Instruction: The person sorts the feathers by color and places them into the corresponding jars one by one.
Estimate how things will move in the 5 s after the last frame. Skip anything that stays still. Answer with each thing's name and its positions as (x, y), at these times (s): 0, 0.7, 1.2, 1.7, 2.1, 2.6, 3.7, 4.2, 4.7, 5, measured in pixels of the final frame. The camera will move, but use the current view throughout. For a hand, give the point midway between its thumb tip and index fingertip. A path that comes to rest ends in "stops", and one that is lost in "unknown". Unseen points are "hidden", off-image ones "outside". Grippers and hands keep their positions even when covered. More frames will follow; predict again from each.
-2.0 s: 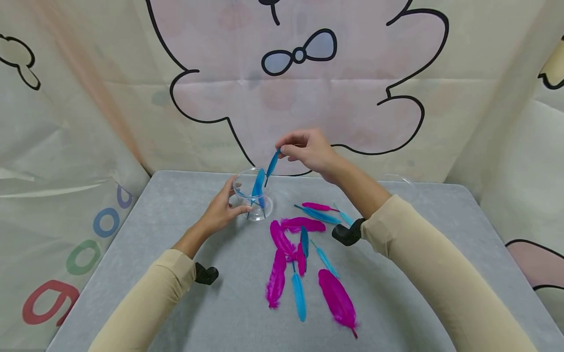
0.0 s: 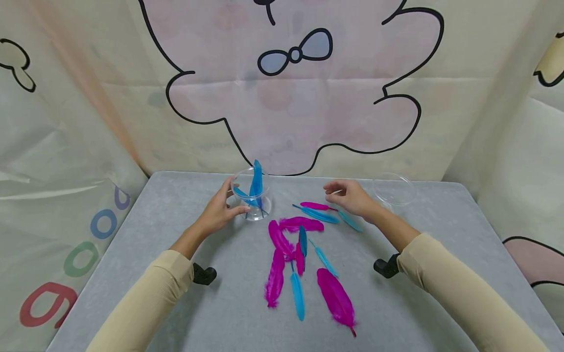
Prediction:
small pale blue feather: (349, 221) (349, 221) (349, 221) (349, 221) (341, 211) (340, 212) (343, 213) (337, 201) (318, 190) (303, 179)
right hand: (330, 194) (341, 209) (344, 211) (346, 214) (344, 214) (345, 211) (342, 202) (343, 199) (328, 180) (315, 168)

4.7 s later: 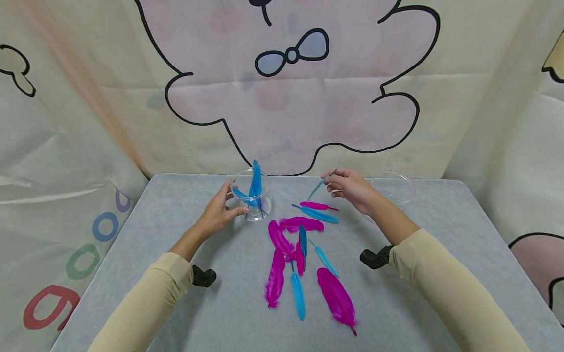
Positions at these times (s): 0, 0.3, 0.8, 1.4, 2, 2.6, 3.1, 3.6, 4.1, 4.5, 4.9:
small pale blue feather: (316, 188) (301, 177) (273, 172) (263, 182) (260, 195) (264, 204) stops
right hand: (327, 179) (313, 167) (285, 162) (271, 170) (264, 182) (276, 182) (311, 194) (332, 207) (334, 215) stops

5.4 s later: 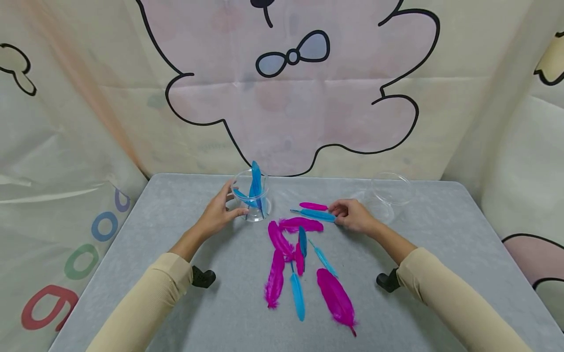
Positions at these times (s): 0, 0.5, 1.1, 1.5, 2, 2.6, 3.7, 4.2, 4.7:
bright blue feather with dark quill: (316, 214) (314, 210) (315, 195) (307, 179) (296, 165) (279, 164) (262, 188) stops
right hand: (337, 217) (337, 205) (333, 184) (328, 166) (316, 151) (295, 148) (267, 173) (272, 175) (299, 195)

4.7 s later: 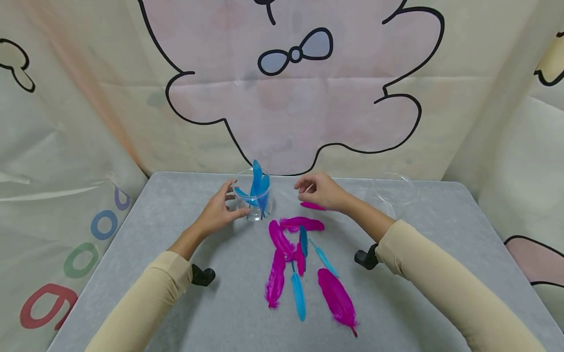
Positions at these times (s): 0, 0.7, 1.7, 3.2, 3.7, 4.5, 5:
slender light blue feather: (324, 259) (324, 259) (328, 262) (321, 248) (312, 225) (288, 193) (277, 169)
right hand: (301, 195) (317, 230) (318, 249) (315, 228) (306, 208) (291, 176) (283, 155)

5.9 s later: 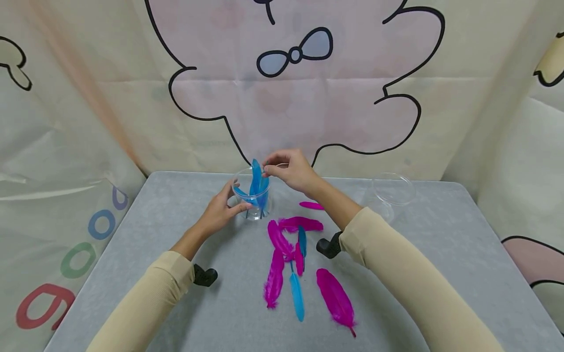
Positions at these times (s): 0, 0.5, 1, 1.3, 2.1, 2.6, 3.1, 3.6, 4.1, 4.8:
slender light blue feather: (264, 187) (261, 194) (261, 197) (261, 201) hidden hidden hidden hidden hidden hidden
right hand: (266, 167) (264, 178) (266, 180) (274, 180) (300, 217) (306, 227) stops

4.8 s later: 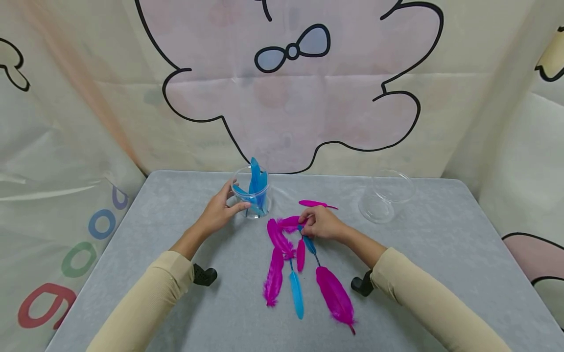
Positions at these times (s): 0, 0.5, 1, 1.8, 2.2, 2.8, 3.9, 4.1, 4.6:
dark teal feather: (308, 242) (305, 237) (302, 223) (287, 188) (282, 171) (273, 164) (262, 182) (261, 185) (260, 195)
right hand: (304, 229) (301, 224) (299, 212) (294, 179) (291, 163) (282, 155) (268, 177) (268, 179) (264, 182)

